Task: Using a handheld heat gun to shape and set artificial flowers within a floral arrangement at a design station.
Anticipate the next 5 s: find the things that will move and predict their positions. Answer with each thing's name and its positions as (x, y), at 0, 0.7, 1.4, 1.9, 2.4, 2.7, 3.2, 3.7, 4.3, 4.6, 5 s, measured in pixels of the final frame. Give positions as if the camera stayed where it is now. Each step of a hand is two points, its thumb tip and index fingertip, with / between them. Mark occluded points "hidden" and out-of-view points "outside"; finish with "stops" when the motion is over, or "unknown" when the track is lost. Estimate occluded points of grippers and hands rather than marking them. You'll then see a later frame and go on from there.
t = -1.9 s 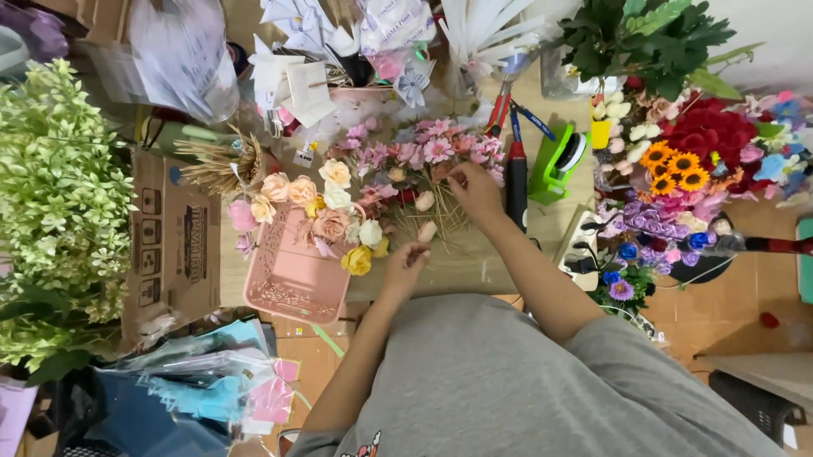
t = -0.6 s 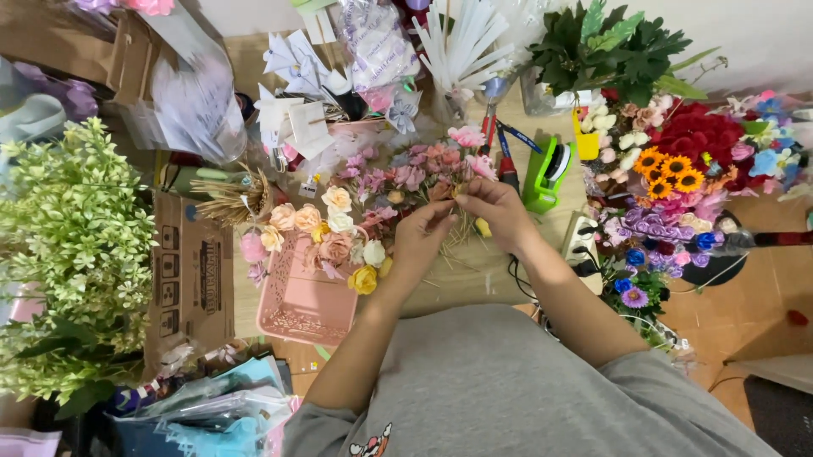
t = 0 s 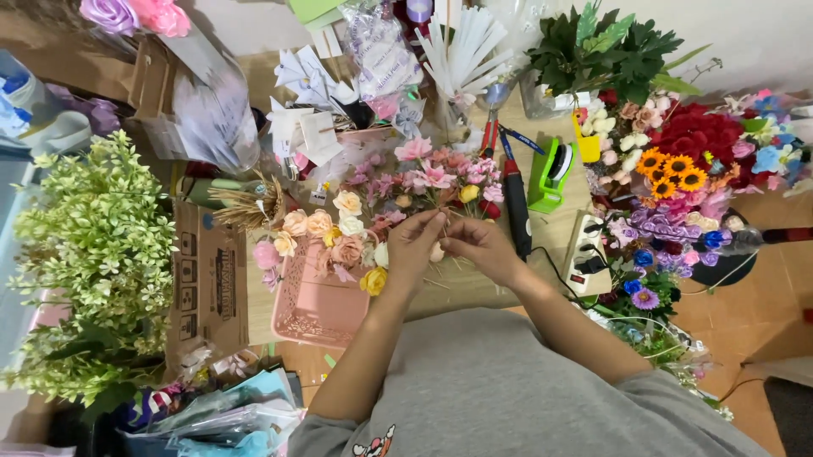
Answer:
black heat gun with red nozzle: (517, 208) (519, 203) (534, 203) (520, 207) (502, 208) (516, 192) (513, 190) (498, 226) (482, 233) (481, 233) (476, 237)
sprig with two pink blossoms: (427, 173) (408, 206) (417, 210) (388, 181) (384, 185) (378, 189) (377, 187) (377, 183) (368, 176) (378, 176) (380, 176)
left hand: (443, 215)/(445, 208) (423, 236)/(426, 227) (419, 234)/(420, 226) (399, 217)/(390, 198) (393, 223)/(377, 200) (392, 228)/(384, 213) (392, 228)/(378, 209) (396, 216)/(386, 206) (394, 214)/(382, 206) (396, 214)/(383, 207) (384, 206)/(379, 207)
right hand: (442, 242)/(441, 234) (519, 224)/(534, 208) (531, 219)/(536, 207) (541, 257)/(526, 199) (533, 260)/(516, 206) (547, 244)/(523, 205) (546, 248)/(519, 195) (551, 283)/(519, 227) (535, 280)/(497, 225) (535, 282)/(498, 224) (530, 286)/(494, 228)

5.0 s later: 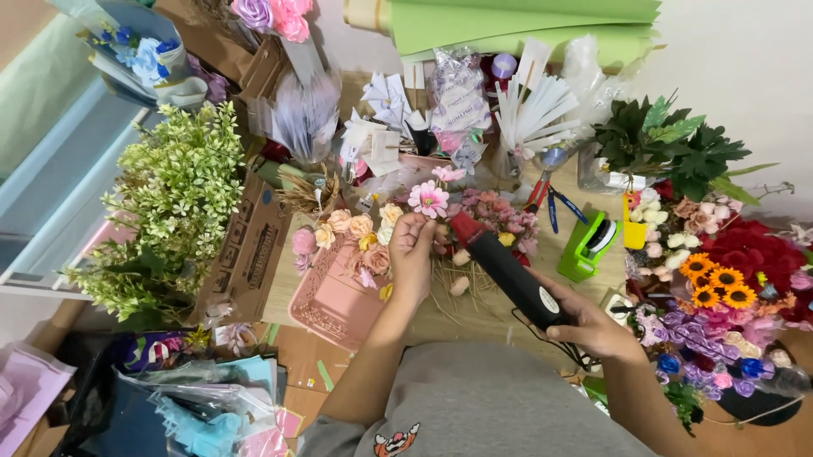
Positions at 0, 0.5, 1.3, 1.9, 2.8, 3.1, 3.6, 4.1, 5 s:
black heat gun with red nozzle: (507, 272) (500, 264) (512, 243) (519, 255) (523, 268) (523, 250) (526, 259) (511, 257) (437, 235)
sprig with two pink blossoms: (434, 194) (435, 182) (447, 186) (439, 190) (444, 199) (447, 198) (446, 206) (442, 211) (382, 229)
left hand: (430, 222)/(425, 221) (430, 210)/(424, 211) (439, 217)/(434, 214) (431, 217)/(426, 217) (428, 215)/(424, 214) (433, 220)/(429, 219) (423, 216)/(418, 211) (431, 220)/(429, 217) (367, 226)/(365, 221)
right hand: (547, 332)/(526, 268) (534, 317)/(520, 265) (540, 285)/(532, 240) (561, 301)/(546, 253) (566, 313)/(546, 261) (557, 300)/(544, 248) (558, 306)/(546, 247) (557, 305)/(540, 249) (481, 269)/(451, 218)

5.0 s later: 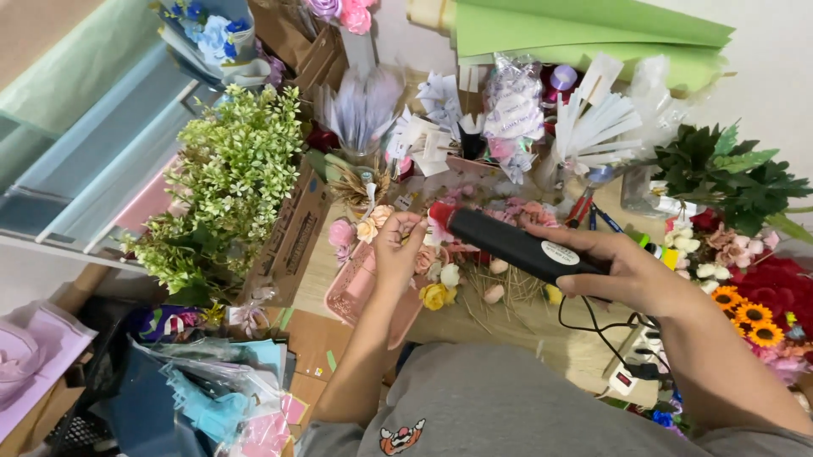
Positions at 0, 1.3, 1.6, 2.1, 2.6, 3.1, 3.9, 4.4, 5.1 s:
black heat gun with red nozzle: (511, 244) (539, 260) (557, 263) (552, 262) (539, 274) (545, 256) (551, 271) (551, 250) (586, 250)
sprig with two pink blossoms: (437, 230) (453, 225) (460, 228) (464, 234) (462, 244) (470, 238) (462, 232) (465, 230) (454, 209)
left hand: (423, 225)/(421, 220) (437, 229)/(436, 225) (444, 227)/(441, 225) (453, 234)/(450, 231) (453, 238)/(452, 235) (457, 240)/(447, 242) (445, 238)/(438, 237) (445, 238)/(440, 233) (451, 230)/(448, 216)
right hand: (556, 283)/(525, 227) (589, 297)/(557, 244) (608, 305)/(578, 245) (603, 303)/(571, 248) (585, 313)/(553, 260) (595, 298)/(566, 242) (600, 313)/(569, 256) (599, 293)/(574, 237) (634, 303)/(620, 242)

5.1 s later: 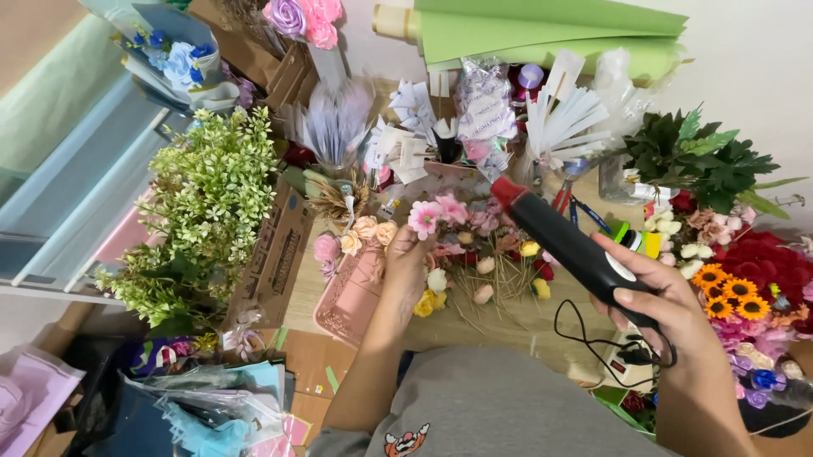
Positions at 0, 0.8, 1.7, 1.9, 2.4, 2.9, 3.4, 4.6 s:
black heat gun with red nozzle: (567, 246) (555, 277) (556, 289) (541, 299) (557, 274) (551, 271) (557, 275) (551, 288)
sprig with two pink blossoms: (436, 216) (408, 223) (420, 241) (429, 242) (437, 243) stops
left hand: (435, 236)/(431, 223) (413, 239)/(413, 229) (421, 251)/(423, 250) (430, 250)/(433, 239) (434, 255)/(437, 243) (445, 255)/(449, 242) (439, 252)/(441, 242) (443, 255)/(446, 252)
right hand: (618, 295)/(599, 235) (608, 329)/(578, 266) (609, 337)/(575, 277) (594, 343)/(559, 287) (607, 322)/(573, 263) (597, 313)/(569, 260) (605, 317)/(571, 261) (603, 328)/(565, 273)

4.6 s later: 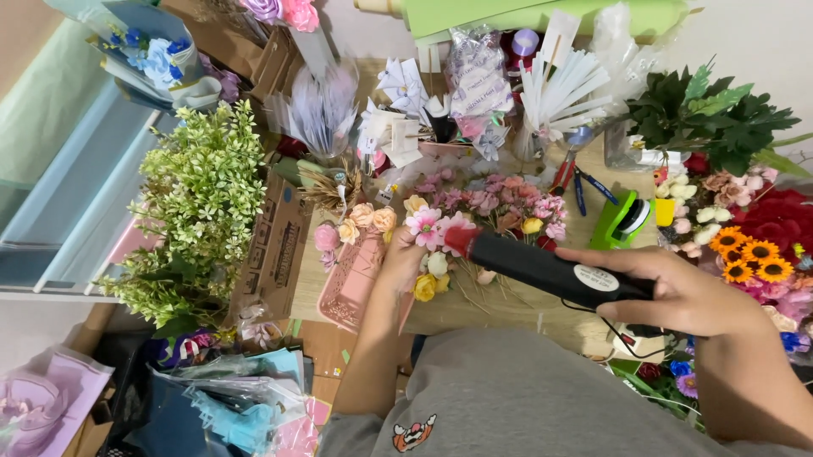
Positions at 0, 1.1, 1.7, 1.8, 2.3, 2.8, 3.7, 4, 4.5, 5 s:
black heat gun with red nozzle: (544, 269) (540, 273) (551, 257) (541, 251) (560, 248) (554, 269) (545, 249) (541, 247) (560, 249) (539, 261)
right hand: (598, 308)/(558, 252) (596, 309)/(551, 256) (609, 296)/(567, 242) (593, 286)/(557, 234) (610, 287)/(574, 231) (606, 309)/(567, 252) (598, 293)/(562, 235) (593, 286)/(556, 231) (612, 290)/(574, 232) (591, 296)/(551, 246)

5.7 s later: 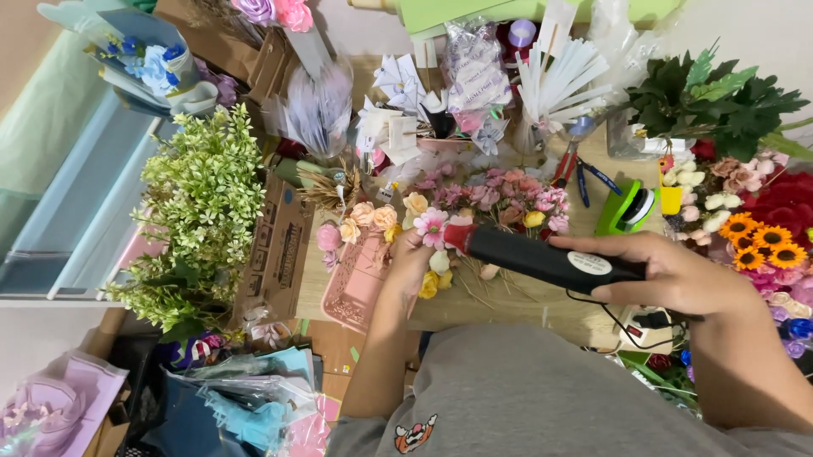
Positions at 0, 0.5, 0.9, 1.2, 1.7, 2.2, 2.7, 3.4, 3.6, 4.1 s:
black heat gun with red nozzle: (539, 258) (561, 246) (567, 263) (555, 273) (515, 237) (505, 230) (531, 238) (545, 236) (535, 239) (550, 232)
sprig with two pink blossoms: (441, 228) (434, 226) (433, 225) (437, 220) (416, 193) (415, 198) (414, 202) (422, 214) (424, 217) (429, 216)
left hand: (444, 238)/(447, 228) (432, 231)/(435, 224) (431, 232)/(433, 233) (434, 233)/(437, 216) (428, 196)/(427, 206) (426, 198)/(427, 215) (421, 224)/(418, 224) (419, 233)/(415, 213) (423, 233)/(425, 230) (425, 224)/(426, 226)
right hand: (595, 293)/(551, 242) (612, 286)/(574, 229) (620, 299)/(578, 247) (604, 308)/(564, 258) (554, 289)/(549, 237) (541, 280)/(534, 229) (579, 287)/(555, 231) (597, 283)/(566, 224) (589, 284)/(556, 230) (600, 279)/(571, 219)

